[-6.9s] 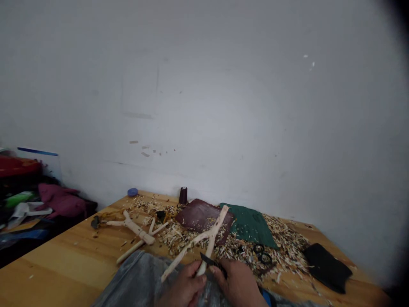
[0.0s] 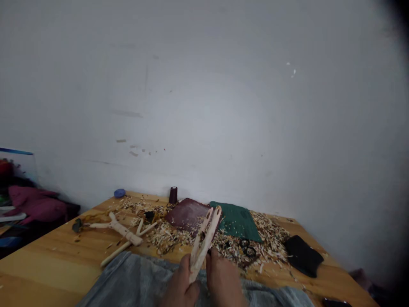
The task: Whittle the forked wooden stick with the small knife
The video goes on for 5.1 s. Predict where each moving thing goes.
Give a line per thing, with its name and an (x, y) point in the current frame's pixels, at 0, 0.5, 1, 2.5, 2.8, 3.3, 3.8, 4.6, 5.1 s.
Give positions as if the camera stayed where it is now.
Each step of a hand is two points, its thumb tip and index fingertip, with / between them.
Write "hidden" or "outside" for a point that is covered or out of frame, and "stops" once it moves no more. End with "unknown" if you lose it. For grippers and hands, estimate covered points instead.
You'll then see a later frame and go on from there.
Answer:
forked wooden stick: (201, 252) (200, 252) (192, 249) (200, 256) (198, 255) (192, 254) (193, 257) (195, 257) (206, 270)
small dark knife: (210, 252) (210, 247) (210, 242) (213, 246) (214, 248) (210, 244) (210, 246) (210, 249) (212, 238)
left hand: (193, 287)/(192, 255) (191, 287)/(196, 258) (190, 284)/(194, 264) (194, 299)/(200, 275) (193, 295)/(203, 269) (191, 284)/(195, 268) (194, 282)/(195, 270) (195, 285)/(199, 265) (199, 295)/(205, 261)

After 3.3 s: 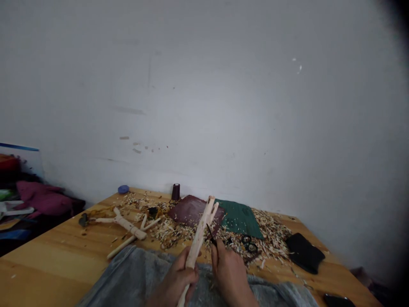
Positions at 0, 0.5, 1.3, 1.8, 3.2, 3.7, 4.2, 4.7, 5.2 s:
forked wooden stick: (195, 249) (196, 252) (198, 252) (208, 264) (203, 260) (204, 263) (203, 263) (203, 262) (208, 268)
left hand: (195, 277)/(198, 262) (197, 276)/(198, 264) (198, 278)/(202, 259) (202, 288)/(208, 255) (198, 278)/(201, 248) (200, 279)/(202, 247) (199, 281)/(201, 246) (202, 278)/(204, 249) (203, 289)/(206, 253)

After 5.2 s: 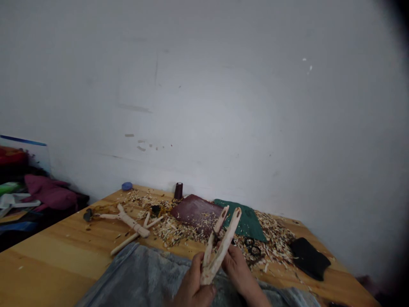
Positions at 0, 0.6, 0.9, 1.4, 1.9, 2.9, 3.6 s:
forked wooden stick: (212, 269) (205, 264) (205, 265) (206, 266) (209, 272) stops
left hand: (207, 290)/(209, 253) (203, 280)/(203, 248) (203, 280)/(204, 249) (204, 282)/(202, 250) (205, 288)/(203, 253) (205, 280)/(201, 250) (205, 286)/(201, 253)

